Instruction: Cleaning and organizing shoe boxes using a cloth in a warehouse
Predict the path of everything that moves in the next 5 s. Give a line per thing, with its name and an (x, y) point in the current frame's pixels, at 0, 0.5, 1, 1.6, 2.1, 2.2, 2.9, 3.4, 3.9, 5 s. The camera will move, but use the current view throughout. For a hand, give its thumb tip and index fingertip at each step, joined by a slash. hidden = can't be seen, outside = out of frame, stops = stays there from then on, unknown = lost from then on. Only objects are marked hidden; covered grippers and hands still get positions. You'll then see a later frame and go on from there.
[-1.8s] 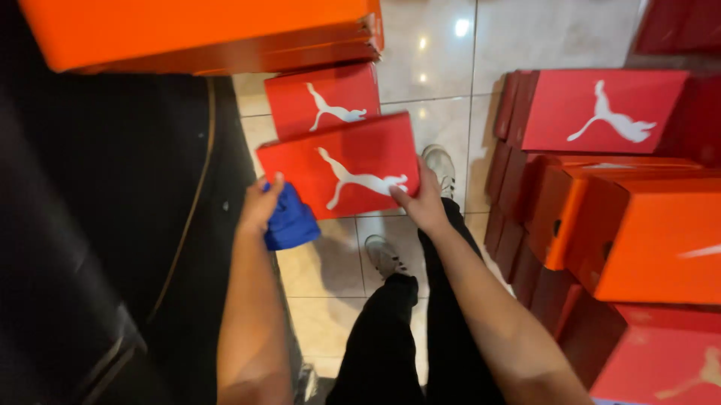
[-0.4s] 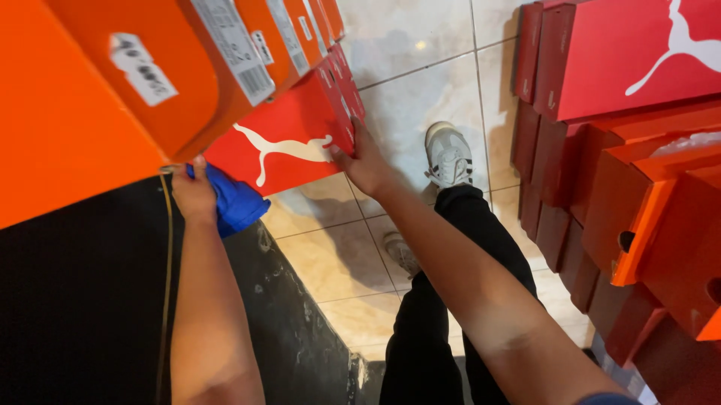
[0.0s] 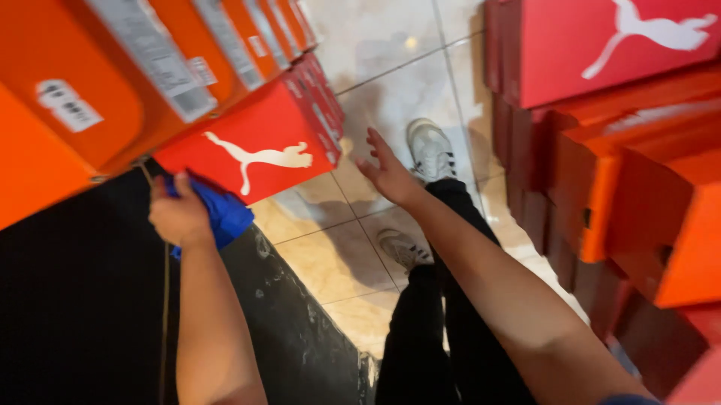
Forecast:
blue cloth: (220, 216) (497, 216) (689, 174) (632, 180) outside outside outside outside outside outside
red Puma shoe box: (620, 45) (620, 45) (533, 160) (519, 154) (490, 202) (499, 236) outside (634, 386) outside outside
left hand: (181, 176)/(161, 179) (449, 237)/(450, 197) (521, 171)/(499, 159) (515, 168)/(491, 144) (522, 267)/(459, 215) (590, 363)/(470, 269) outside outside outside outside
right hand: (356, 161)/(371, 130) (494, 216)/(502, 205) (705, 144)/outside (667, 176)/(694, 156) outside outside outside outside outside outside

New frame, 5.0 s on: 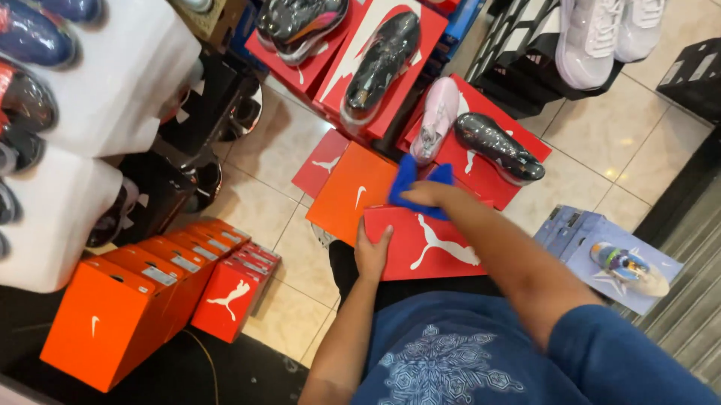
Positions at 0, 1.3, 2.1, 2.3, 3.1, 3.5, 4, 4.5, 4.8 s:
blue cloth: (417, 189) (402, 198) (439, 240) (441, 199) (463, 224) (492, 198) (486, 272) (513, 244) (445, 271)
red Puma shoe box: (428, 242) (430, 240) (431, 236) (439, 238) (433, 228) (437, 233) (443, 227) stops
left hand: (391, 226)/(363, 216) (367, 222)/(362, 215) (376, 222)/(364, 209) (383, 219)/(369, 209) (386, 208)/(369, 205) (398, 209)/(371, 208) stops
right hand: (398, 196)/(411, 196) (391, 227)/(389, 205) (447, 266)/(434, 246) (420, 231)/(426, 199) (453, 245)/(483, 215) (483, 199)/(493, 191) (480, 245)/(464, 243) (465, 227)/(454, 227) (446, 245)/(439, 242)

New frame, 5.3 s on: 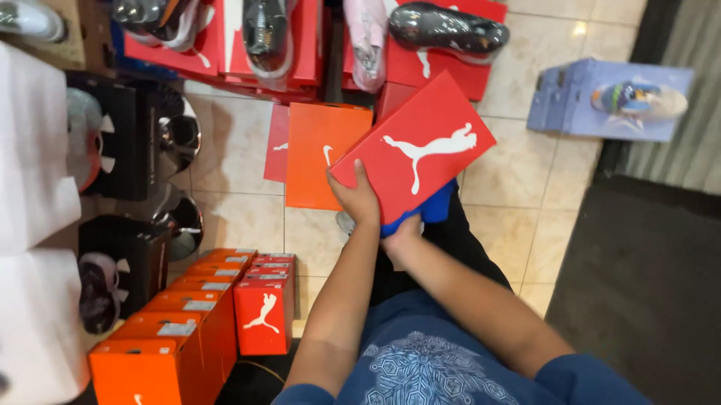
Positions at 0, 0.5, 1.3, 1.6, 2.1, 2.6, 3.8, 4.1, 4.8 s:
blue cloth: (428, 208) (397, 259) (322, 261) (360, 220) (350, 212) (390, 108) (372, 261) (378, 247) (521, 209)
red Puma shoe box: (413, 150) (414, 158) (404, 170) (412, 171) (411, 175) (395, 175) (447, 185) (454, 200) (487, 209)
left hand: (361, 158)/(328, 165) (358, 169)/(331, 174) (299, 260)/(282, 259) (336, 204)/(342, 199) (338, 206)/(338, 201) (418, 74)/(412, 81) (379, 246)/(379, 219) (384, 232)/(379, 206) (484, 239)/(452, 233)
right hand: (362, 227)/(359, 213) (394, 277)/(387, 249) (417, 155)/(446, 85) (425, 159)/(444, 87) (425, 157)/(449, 85) (420, 157)/(439, 91) (552, 95)/(535, 100) (564, 166)/(557, 147) (518, 219)/(484, 183)

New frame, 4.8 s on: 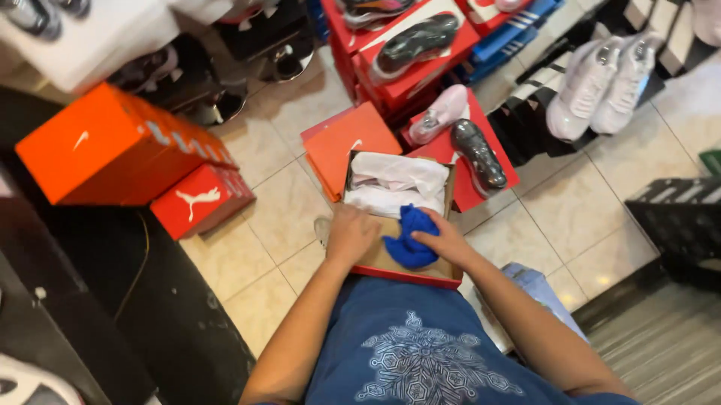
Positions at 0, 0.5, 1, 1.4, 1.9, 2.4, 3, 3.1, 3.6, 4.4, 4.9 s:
blue cloth: (412, 237) (354, 235) (355, 240) (373, 231) (426, 234) (436, 245) (437, 245) (436, 234) (416, 219) (435, 188) (422, 193)
red Puma shoe box: (399, 216) (405, 212) (403, 208) (404, 208) (405, 209) (407, 213) (406, 215) (406, 215) (408, 210) (397, 174) (386, 164)
left hand: (381, 225)/(370, 209) (342, 217)/(350, 222) (340, 219)/(348, 223) (346, 220)/(350, 223) (342, 220)/(349, 225) (342, 222)/(350, 227) (340, 226)/(349, 229) (342, 227)/(349, 229) (345, 221)/(343, 214) (350, 157)/(345, 165) (338, 147)/(335, 151)
right hand: (406, 236)/(412, 208) (357, 260)/(348, 247) (357, 258)/(344, 234) (364, 243)/(360, 214) (415, 240)/(417, 219) (426, 254)/(427, 231) (427, 257)/(427, 231) (423, 242)/(426, 218) (420, 217)/(407, 195) (430, 167)/(443, 169) (418, 168)/(431, 169)

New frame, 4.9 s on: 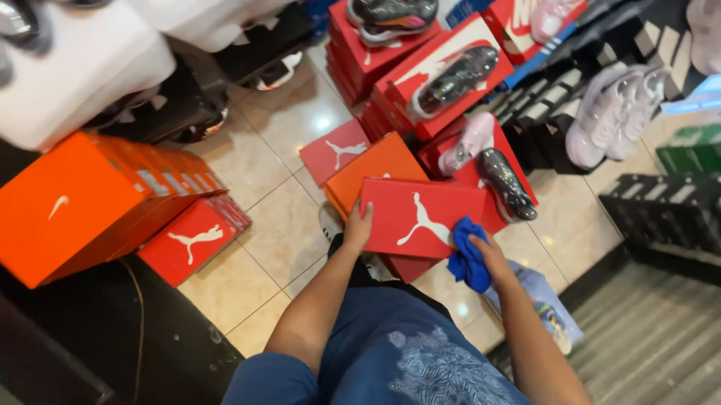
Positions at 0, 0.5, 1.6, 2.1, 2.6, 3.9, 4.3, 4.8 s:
blue cloth: (469, 255) (340, 282) (205, 216) (219, 222) (256, 193) (285, 186) (276, 186) (360, 254)
red Puma shoe box: (422, 218) (248, 280) (146, 217) (166, 242) (163, 257) stops
red Puma shoe box: (336, 151) (336, 151) (336, 151) (336, 151) (336, 151) (279, 204) (260, 211) (311, 228)
left hand: (371, 202)/(361, 200) (189, 272)/(196, 270) (123, 251)/(128, 255) (125, 276)/(130, 282) (234, 233)/(234, 237) (233, 203)/(232, 211) (218, 219)/(217, 216) (260, 211)/(255, 205)
right hand: (467, 232)/(473, 225) (324, 272)/(326, 251) (191, 211)/(199, 201) (211, 214)/(217, 212) (251, 187)/(259, 181) (276, 180)/(281, 176) (265, 179)/(273, 175) (355, 235)/(369, 221)

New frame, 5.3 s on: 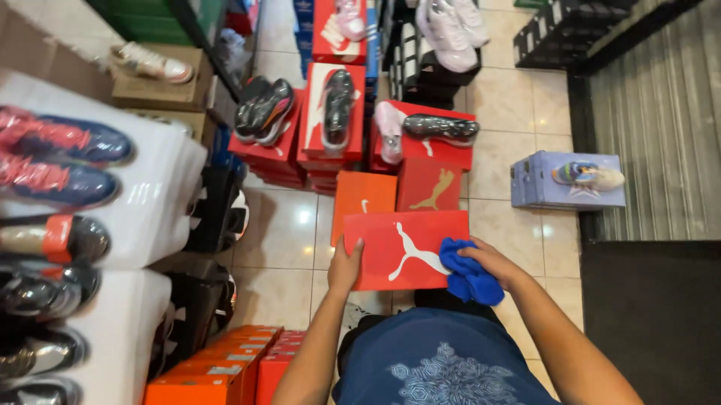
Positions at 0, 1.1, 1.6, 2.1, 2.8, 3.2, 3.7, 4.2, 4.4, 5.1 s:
blue cloth: (470, 272) (425, 213) (401, 202) (403, 182) (414, 177) (415, 190) (403, 192) (394, 194) (426, 185) (443, 172)
red Puma shoe box: (406, 250) (436, 194) (421, 193) (419, 179) (416, 171) (416, 166) (419, 152) (421, 162) (423, 158) (426, 153)
left hand: (362, 238)/(345, 236) (381, 204)/(374, 202) (362, 203)/(361, 199) (360, 193)/(359, 190) (379, 186)/(358, 189) (377, 186)/(358, 189) (399, 189)/(377, 167) (395, 197)/(375, 170) (398, 195)/(375, 172) (396, 185)/(382, 169)
right hand: (457, 249)/(462, 234) (405, 216)/(402, 205) (384, 219)/(382, 192) (388, 203)/(387, 164) (392, 168)/(403, 181) (402, 178)/(408, 188) (387, 178)/(384, 184) (380, 178)/(375, 185) (401, 171)/(404, 179) (427, 170)/(430, 161)

